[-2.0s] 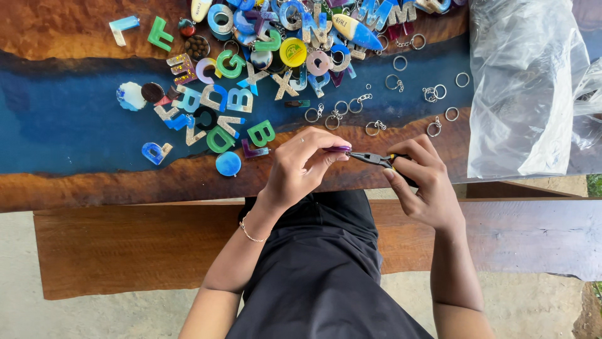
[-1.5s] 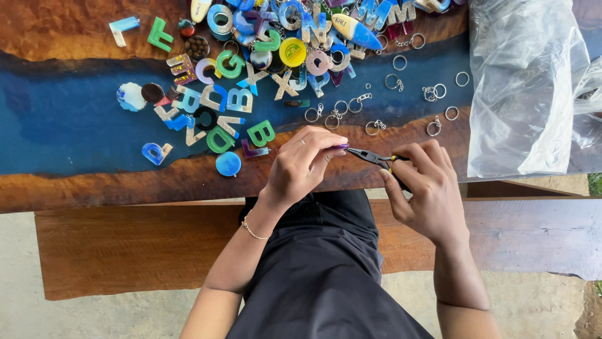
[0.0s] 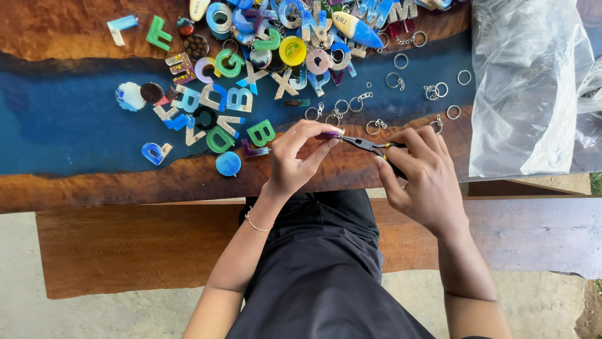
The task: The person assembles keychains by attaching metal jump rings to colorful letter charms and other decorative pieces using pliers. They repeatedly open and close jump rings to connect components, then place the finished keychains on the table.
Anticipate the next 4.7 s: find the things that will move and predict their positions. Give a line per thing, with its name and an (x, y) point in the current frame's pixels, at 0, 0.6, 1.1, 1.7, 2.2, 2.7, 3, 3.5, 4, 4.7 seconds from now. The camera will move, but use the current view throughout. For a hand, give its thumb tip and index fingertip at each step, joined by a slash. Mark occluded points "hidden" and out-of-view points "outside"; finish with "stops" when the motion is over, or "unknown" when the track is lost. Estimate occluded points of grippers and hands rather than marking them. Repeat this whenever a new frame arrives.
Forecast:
needle-nose pliers with black and yellow handles: (372, 147) (403, 200) (409, 236) (397, 151) (395, 132) (374, 116) (371, 117) (373, 127) (373, 128) (387, 122)
purple and teal resin charm: (329, 135) (345, 178) (349, 196) (351, 141) (351, 140) (341, 129) (269, 87) (148, 84) (155, 73) (155, 73)
blue and white letter L charm: (119, 26) (119, 26) (119, 26) (119, 26) (119, 26) (119, 26) (119, 26) (119, 26) (119, 35) (333, 142)
left hand: (340, 138)/(337, 131) (344, 182)/(354, 192) (348, 196)/(359, 217) (348, 150)/(350, 149) (351, 152)/(357, 156) (340, 134)/(342, 130) (272, 93)/(268, 79) (149, 83)/(142, 70) (125, 37)/(120, 27) (340, 152)/(338, 129)
right hand: (378, 157)/(398, 176) (354, 194)/(392, 219) (359, 209)/(387, 225) (354, 155)/(388, 186) (357, 148)/(393, 172) (343, 140)/(378, 154) (344, 140)/(375, 152) (349, 149)/(378, 159) (351, 151)/(381, 161) (356, 145)/(392, 162)

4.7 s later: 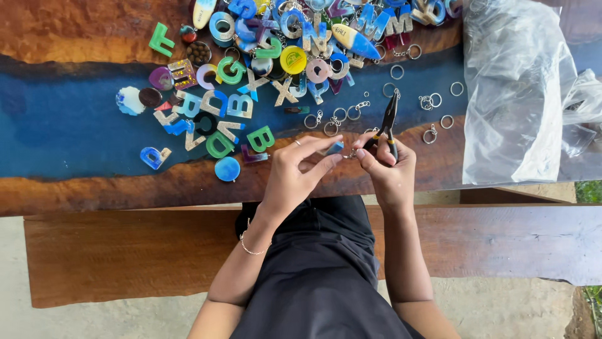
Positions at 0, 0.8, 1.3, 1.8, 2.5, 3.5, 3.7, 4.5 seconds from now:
needle-nose pliers with black and yellow handles: (386, 130) (385, 131) (375, 149) (366, 158) (351, 173) (358, 157) stops
blue and white letter L charm: (334, 148) (344, 154) (338, 149) (327, 155) (322, 160) (325, 145) stops
left hand: (340, 158)/(339, 136) (344, 158)/(350, 144) (340, 155)/(341, 152) (336, 155)/(332, 156) (336, 163)/(331, 161) (323, 146)/(323, 146) (325, 147)/(325, 147) (326, 148)/(326, 150)
right hand: (356, 151)/(390, 168) (350, 153)/(385, 171) (343, 157)/(379, 180) (336, 160)/(372, 182) (336, 166)/(353, 181) (361, 166)/(369, 178) (354, 168)/(367, 176) (350, 172)/(363, 178)

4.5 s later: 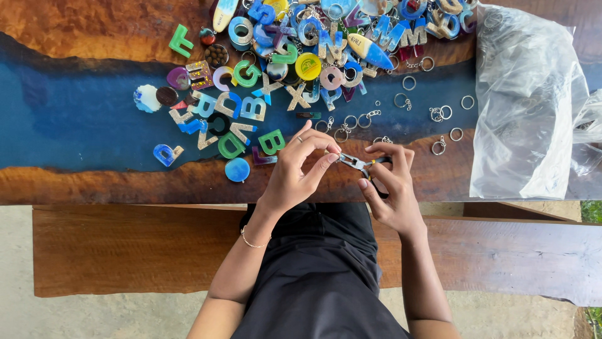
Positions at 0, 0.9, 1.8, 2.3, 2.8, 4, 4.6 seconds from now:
needle-nose pliers with black and yellow handles: (364, 166) (365, 167) (366, 168) (369, 171) (366, 166) (436, 94) outside
blue and white letter L charm: (336, 155) (335, 158) (337, 162) (339, 157) (338, 158) (378, 127) (382, 81)
silver key ring with chain and screw pin: hidden hidden hidden hidden hidden (396, 118) (388, 87)
left hand: (337, 155)/(337, 156) (335, 153)/(333, 155) (338, 158)/(338, 159) (340, 159)/(342, 161) (336, 157)/(336, 154) (337, 163)/(336, 131) (329, 164)/(337, 159)
right hand: (359, 179)/(371, 185) (361, 178)/(369, 180) (372, 174)/(379, 190) (375, 179)/(385, 199) (377, 174)/(379, 196) (390, 114)/(409, 128) (415, 1)/(423, 9)

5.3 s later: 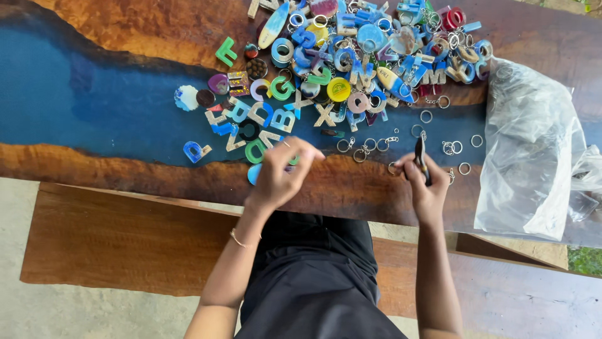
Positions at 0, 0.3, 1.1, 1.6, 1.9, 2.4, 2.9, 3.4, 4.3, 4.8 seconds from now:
needle-nose pliers with black and yellow handles: (421, 162) (414, 183) (406, 177) (402, 178) (406, 177) (459, 196) (501, 181) (469, 177) (491, 155) (439, 155)
small round blue, white and brown charm: (206, 98) (206, 98) (206, 98) (204, 96) (251, 112) (359, 180) stops
silver key ring with short chain: (455, 147) (455, 147) (455, 147) (455, 147) (455, 147) (455, 147) (455, 147) (455, 147) (451, 153) (401, 161)
left hand: (314, 151)/(323, 159) (278, 125)/(281, 110) (207, 112)/(203, 83) (207, 99)/(203, 86) (246, 116)/(247, 96) (358, 180)/(364, 173) (358, 170)/(357, 180) (359, 168)/(358, 178) (356, 167)/(356, 178) (378, 171)/(385, 157)
right hand: (406, 160)/(395, 162) (400, 181)/(389, 182) (391, 176)/(382, 180) (389, 177)/(380, 181) (392, 177)/(384, 180) (444, 190)/(435, 189) (481, 176)/(482, 187) (445, 179)/(453, 181) (468, 154)/(478, 177) (415, 157)/(431, 183)

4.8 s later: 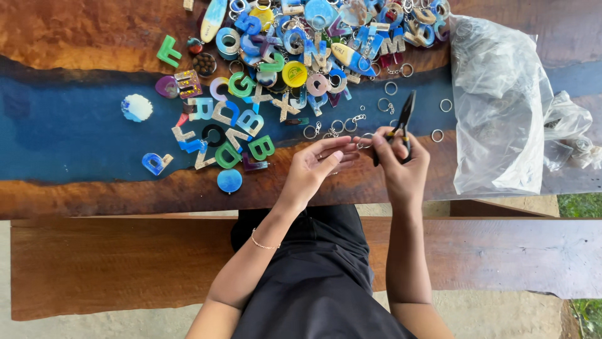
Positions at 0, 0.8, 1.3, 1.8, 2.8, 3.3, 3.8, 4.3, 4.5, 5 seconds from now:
needle-nose pliers with black and yellow handles: (402, 128) (385, 139) (375, 150) (390, 147) (442, 151) (438, 150) (438, 150) (429, 140) (412, 135) (404, 133)
silver key ring with short chain: (368, 139) (348, 145) (341, 150) (355, 146) (410, 150) (405, 148) (403, 149) (387, 140) (372, 137) (367, 134)
tiny silver jump ring: (362, 107) (362, 107) (362, 107) (362, 107) (362, 107) (362, 107) (363, 121) (365, 139) (359, 139) (355, 137)
left hand: (343, 154)/(349, 139) (333, 149)/(329, 142) (328, 148)/(327, 141) (327, 147)/(330, 141) (238, 144)/(225, 108) (294, 127)/(308, 115) (361, 109)/(361, 110) (363, 144)/(362, 130) (359, 145)/(356, 128) (355, 145)/(354, 128)
right hand: (379, 135)/(398, 158) (359, 143)/(361, 163) (350, 150)/(368, 179) (363, 147)/(371, 169) (422, 147)/(424, 168) (415, 146)/(420, 174) (415, 146)/(420, 173) (401, 136)/(410, 166) (383, 132)/(389, 159) (378, 131)/(378, 145)

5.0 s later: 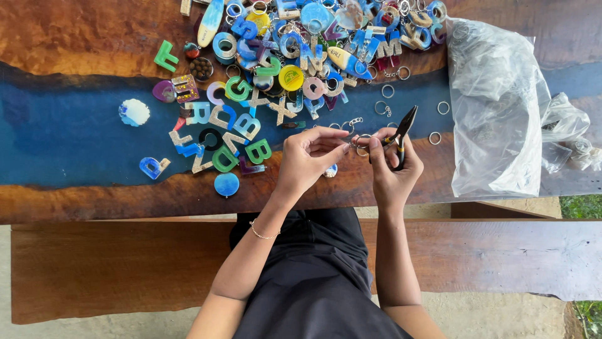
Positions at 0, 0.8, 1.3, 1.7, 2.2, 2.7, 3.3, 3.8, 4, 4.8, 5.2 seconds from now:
needle-nose pliers with black and yellow handles: (399, 137) (398, 133) (393, 143) (409, 150) (402, 146) (402, 146) (402, 144) (403, 141) (393, 148) (427, 160) (428, 161)
silver key ring with short chain: (363, 137) (363, 135) (357, 143) (365, 146) (364, 143) (363, 144) (364, 142) (362, 143) (364, 147) (381, 159) (391, 169)
left hand: (350, 149)/(349, 132) (349, 148)/(347, 134) (343, 138)/(340, 126) (349, 147)/(348, 132) (347, 153)/(348, 138) (347, 150)/(347, 137) (348, 148)/(347, 137) (342, 142)/(340, 130) (344, 145)/(341, 133) (342, 175)/(340, 158) (329, 162)/(333, 152)
right hand: (373, 135)/(373, 148) (376, 132)/(376, 145) (370, 146)/(383, 173) (383, 147)/(394, 180) (377, 140)/(392, 178) (376, 141)/(392, 178) (376, 139)/(391, 177) (379, 140)/(395, 176) (369, 146)/(376, 176) (395, 159)/(416, 189) (399, 163)/(416, 186)

